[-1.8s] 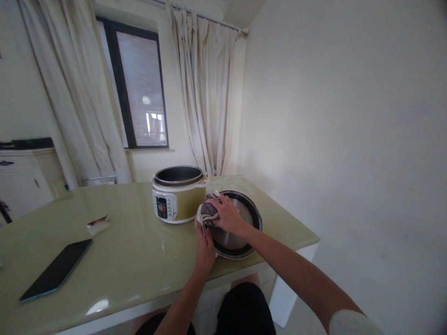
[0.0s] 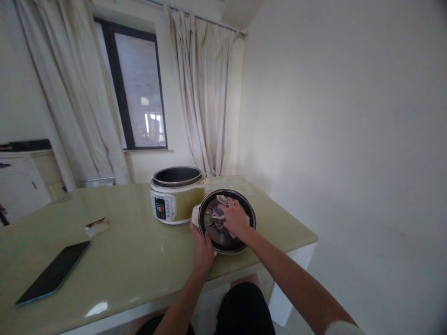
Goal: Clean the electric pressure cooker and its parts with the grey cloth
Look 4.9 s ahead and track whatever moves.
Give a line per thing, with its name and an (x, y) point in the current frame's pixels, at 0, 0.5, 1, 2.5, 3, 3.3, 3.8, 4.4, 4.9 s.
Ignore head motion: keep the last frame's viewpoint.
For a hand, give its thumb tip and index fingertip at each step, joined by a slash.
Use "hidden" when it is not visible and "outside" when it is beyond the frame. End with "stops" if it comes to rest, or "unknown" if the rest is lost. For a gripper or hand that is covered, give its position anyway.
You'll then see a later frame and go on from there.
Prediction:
grey patterned cloth: (221, 215) (218, 229) (234, 217) (229, 223) (226, 222) (214, 224) (223, 218) (224, 230) (217, 213)
round pressure cooker lid: (227, 221) (228, 223) (227, 220) (222, 219) (218, 221) stops
left hand: (205, 229)/(193, 220) (205, 229)/(193, 220) (207, 229)/(193, 220) (206, 232)/(193, 217) (235, 223)/(239, 211) (223, 230)/(227, 216) (232, 221)/(237, 210) (234, 246)/(234, 234) (226, 213)/(229, 204)
right hand: (227, 219)/(220, 208) (220, 231)/(214, 218) (235, 214)/(232, 206) (246, 198)/(253, 192) (241, 217)/(236, 212) (240, 216)/(235, 213) stops

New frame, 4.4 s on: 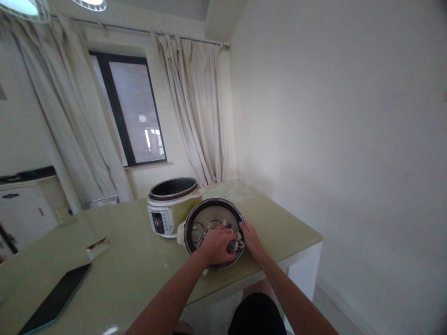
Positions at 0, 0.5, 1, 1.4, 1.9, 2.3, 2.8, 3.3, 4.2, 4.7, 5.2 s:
grey patterned cloth: (222, 239) (215, 222) (222, 246) (223, 238) (215, 241) (225, 240) (212, 241) (216, 243) (216, 219) (220, 247) (212, 222)
left hand: (233, 255)/(234, 243) (224, 221)/(226, 211) (236, 244)/(232, 237) (232, 231)/(232, 223) (229, 237)/(225, 231) (236, 233)/(236, 227) (215, 268)/(222, 235) (218, 261)/(230, 242) (217, 221)/(222, 208) (228, 251)/(231, 235) (215, 220)/(217, 208)

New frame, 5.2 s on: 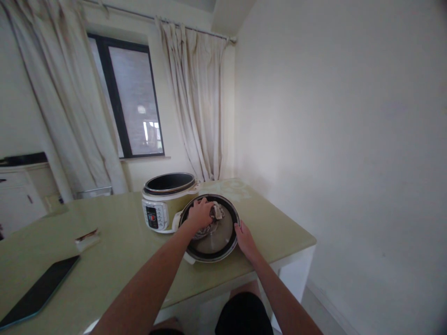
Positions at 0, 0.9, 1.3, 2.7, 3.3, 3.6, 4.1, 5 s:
grey patterned cloth: (207, 220) (205, 206) (228, 228) (214, 248) (210, 221) (223, 241) (212, 238) (204, 234)
left hand: (211, 217)/(213, 205) (206, 208)/(213, 200) (236, 219)/(236, 209) (217, 253)/(225, 238) (211, 216)/(215, 205) (231, 239)/(232, 222) (204, 237)/(215, 231) (203, 236)/(209, 222)
right hand: (235, 222)/(230, 221) (235, 223)/(230, 221) (234, 227)/(229, 226) (233, 225)/(228, 229) (231, 226)/(229, 216) stops

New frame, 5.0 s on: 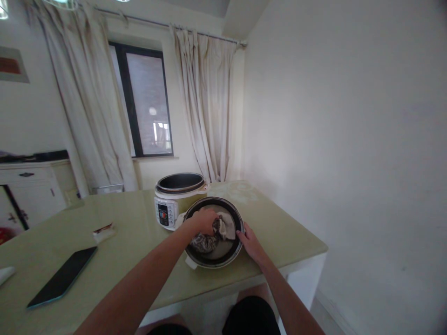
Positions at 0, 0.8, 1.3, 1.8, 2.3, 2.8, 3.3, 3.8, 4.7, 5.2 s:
grey patterned cloth: (212, 234) (216, 244) (220, 225) (218, 249) (214, 221) (217, 249) (207, 214) (224, 238) (210, 240) (198, 243)
left hand: (212, 236)/(217, 223) (215, 250)/(221, 239) (223, 222)/(224, 211) (223, 256)/(226, 245) (213, 220)/(217, 211) (217, 255)/(223, 243) (203, 211)/(209, 206) (232, 231)/(233, 222) (201, 236)/(195, 218) (179, 241)/(183, 237)
right hand: (237, 230)/(234, 221) (235, 232)/(232, 223) (236, 233)/(232, 221) (234, 235)/(230, 226) (235, 234)/(231, 221) (235, 233)/(232, 226) (235, 234)/(232, 225) (236, 234)/(231, 225) (240, 230)/(235, 216) (196, 264)/(198, 232)

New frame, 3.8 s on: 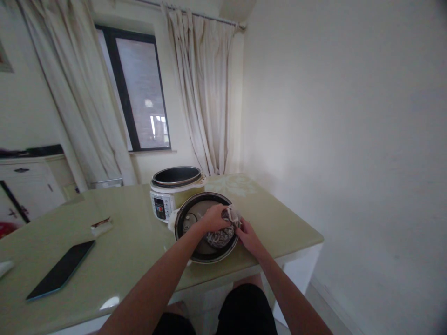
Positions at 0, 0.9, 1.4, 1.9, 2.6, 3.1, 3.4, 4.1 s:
grey patterned cloth: (221, 231) (207, 233) (195, 236) (203, 211) (260, 230) (233, 229) (232, 227) (229, 223)
round pressure cooker lid: (206, 227) (205, 227) (207, 229) (215, 228) (226, 211) (235, 199) (227, 187) (227, 187)
left hand: (229, 224)/(230, 215) (197, 229)/(191, 211) (176, 234)/(181, 230) (187, 234)/(192, 229) unknown
right hand: (232, 226)/(229, 218) (236, 223)/(232, 209) (193, 256)/(195, 226) (206, 214)/(206, 199) (259, 219)/(256, 212) (233, 219)/(237, 203) unknown

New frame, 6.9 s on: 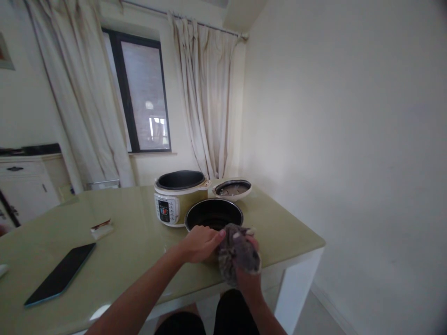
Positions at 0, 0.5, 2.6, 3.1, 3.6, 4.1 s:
grey patterned cloth: (237, 253) (241, 243) (251, 243) (245, 246) (239, 264) (193, 238)
left hand: (226, 231)/(213, 250) (225, 247)/(216, 240) (254, 227)/(239, 231) (247, 278)/(250, 250) (227, 266)/(241, 251) (189, 233)/(184, 221)
right hand: (234, 250)/(239, 240) (247, 235)/(253, 224) (235, 246)/(248, 232) (246, 256)/(246, 235) (220, 227)/(218, 216) (207, 235)/(216, 236)

